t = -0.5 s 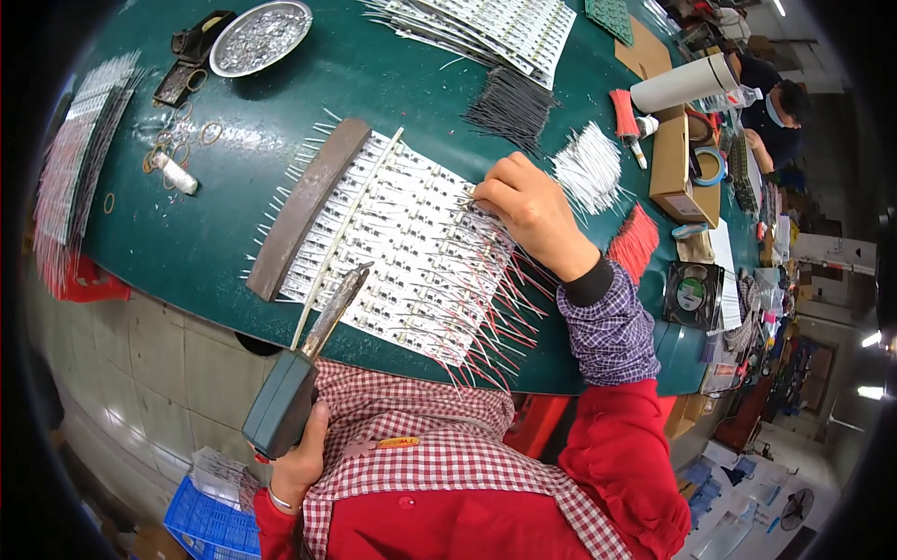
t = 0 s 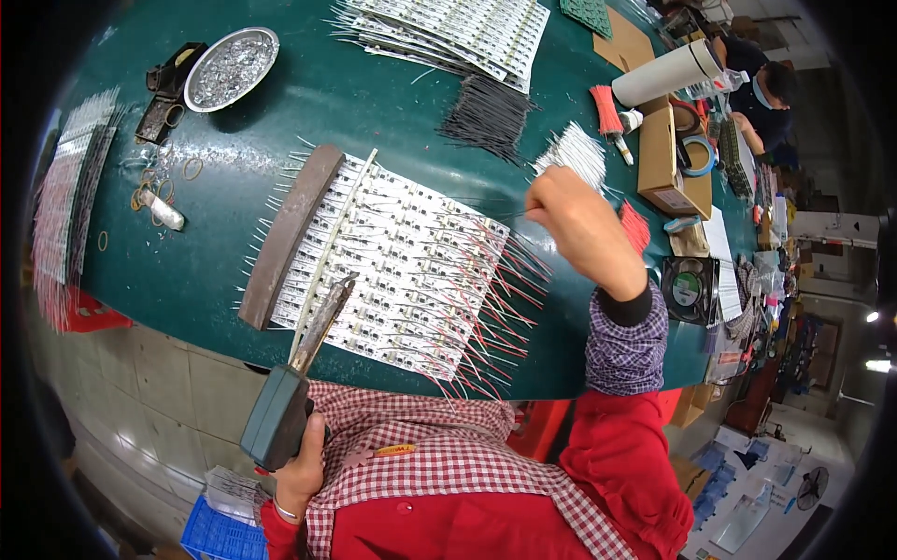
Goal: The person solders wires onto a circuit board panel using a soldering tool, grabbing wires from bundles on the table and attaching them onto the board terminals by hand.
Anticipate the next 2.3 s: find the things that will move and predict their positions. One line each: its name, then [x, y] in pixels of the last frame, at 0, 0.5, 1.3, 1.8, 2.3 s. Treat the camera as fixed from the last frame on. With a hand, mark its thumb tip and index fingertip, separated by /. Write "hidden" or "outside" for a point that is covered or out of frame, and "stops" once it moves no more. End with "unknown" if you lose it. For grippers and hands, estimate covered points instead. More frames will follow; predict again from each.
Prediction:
dark green soldering gun: [285, 399] [285, 382] [304, 376] [308, 372] [299, 341]
small bunch of white wires: hidden hidden [568, 161] [537, 175] [480, 199]
left hand: [315, 419]/[301, 392] [312, 406]/[295, 377] [325, 397]/[311, 366] [331, 398]/[320, 365] [326, 373]/[314, 337]
right hand: [534, 213]/[537, 205] [571, 168]/[573, 162] [579, 168]/[578, 161] [556, 194]/[547, 183] [500, 204]/[485, 191]

